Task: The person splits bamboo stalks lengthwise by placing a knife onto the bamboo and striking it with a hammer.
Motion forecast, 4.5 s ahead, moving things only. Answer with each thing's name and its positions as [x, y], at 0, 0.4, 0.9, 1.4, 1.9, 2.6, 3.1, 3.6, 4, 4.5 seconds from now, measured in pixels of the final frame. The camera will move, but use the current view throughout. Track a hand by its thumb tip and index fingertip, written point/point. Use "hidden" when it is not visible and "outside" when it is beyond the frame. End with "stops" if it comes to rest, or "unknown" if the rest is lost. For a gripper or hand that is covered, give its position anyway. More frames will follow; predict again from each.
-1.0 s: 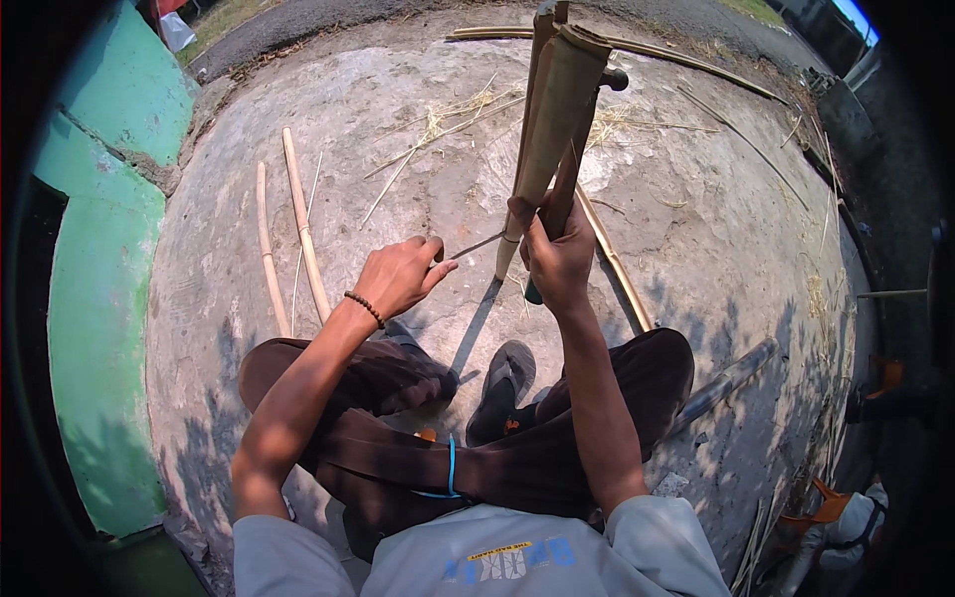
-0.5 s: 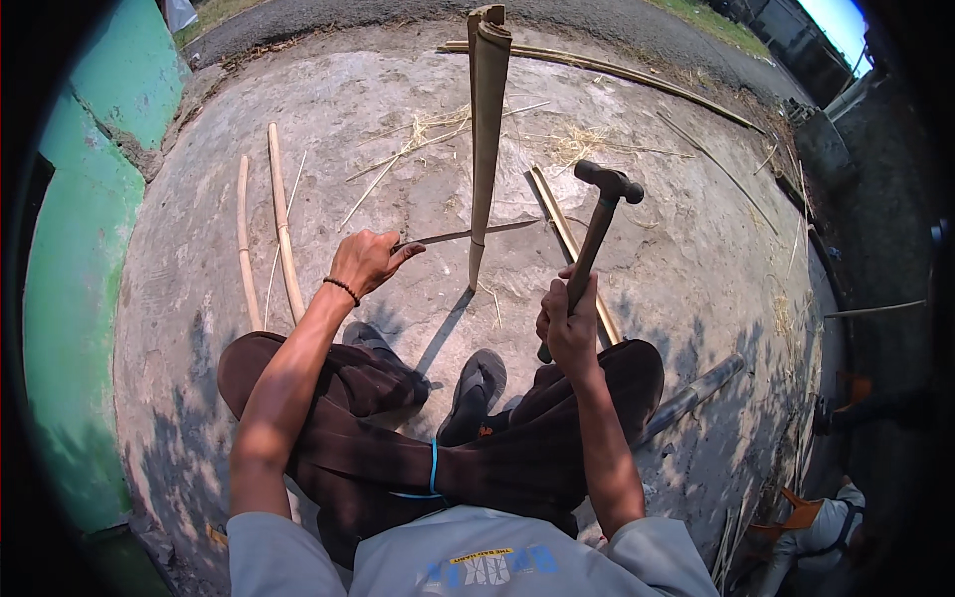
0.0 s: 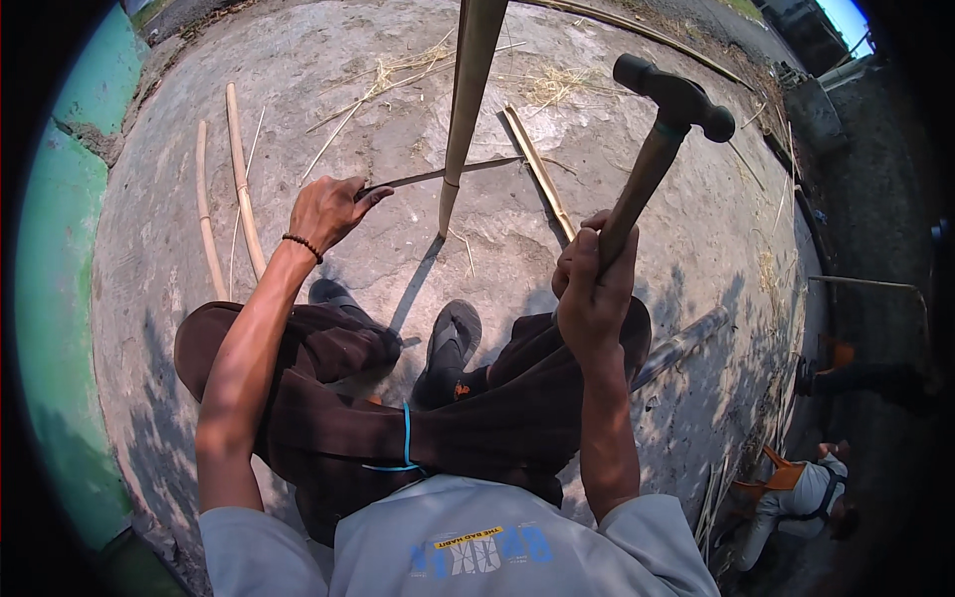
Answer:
hammer with wooden handle: [645, 176] [558, 179] [642, 142] [613, 167] [574, 175] [520, 182] [565, 160] [580, 218] [520, 172] [465, 224]
long metal knife: [433, 175] [432, 179] [426, 179] [436, 186] [432, 191] [418, 192] [418, 201] [428, 211] [429, 207] [425, 217]
long bamboo stalk: [464, 104] [472, 123] [474, 143] [479, 148] [476, 143] [446, 136] [445, 148] [479, 143] [468, 150] [476, 146]
left hand: [388, 191]/[351, 201] [390, 194]/[351, 202] [393, 196]/[354, 205] [394, 204]/[360, 210] [400, 202]/[361, 217] [396, 208]/[365, 227] [398, 217]/[368, 236] [413, 222]/[387, 237] [415, 220]/[389, 238] [413, 232]/[392, 244]
right hand: [569, 232]/[571, 225] [537, 243]/[538, 248] [574, 210]/[569, 218] [554, 219]/[558, 225] [541, 220]/[540, 230] [508, 225]/[514, 232] [530, 206]/[527, 213] [548, 246]/[543, 260] [497, 226]/[498, 236] [478, 260]/[483, 257]

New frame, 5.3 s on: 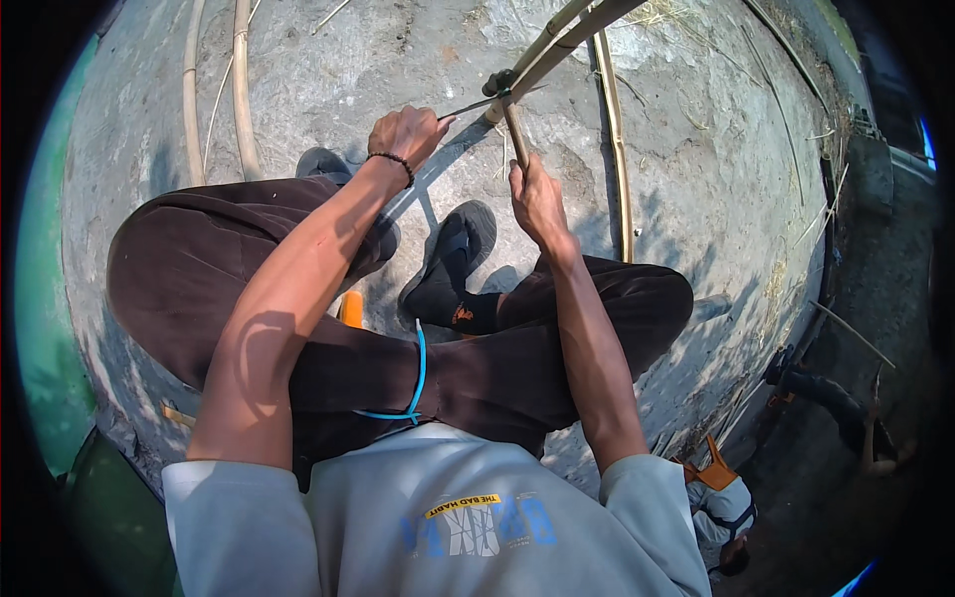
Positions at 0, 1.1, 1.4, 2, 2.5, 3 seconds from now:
hammer with wooden handle: [513, 127] [508, 133] [517, 130] [556, 118] [504, 143] [531, 125]
long metal knife: [472, 106] [459, 118] [466, 116] [468, 126] [462, 134] [466, 147]
long bamboo stalk: [549, 52] [543, 51] [546, 56] [553, 65] [547, 61] [574, 66]
left hand: [455, 120]/[421, 129] [448, 127]/[420, 138] [452, 132]/[425, 143] [453, 137]/[429, 145] [446, 145]/[423, 158] [447, 158]/[427, 164]
right hand: [514, 166]/[524, 169] [515, 172]/[522, 177] [522, 163]/[527, 167] [532, 152]/[532, 165] [501, 174]/[512, 180] [519, 157]/[520, 169]

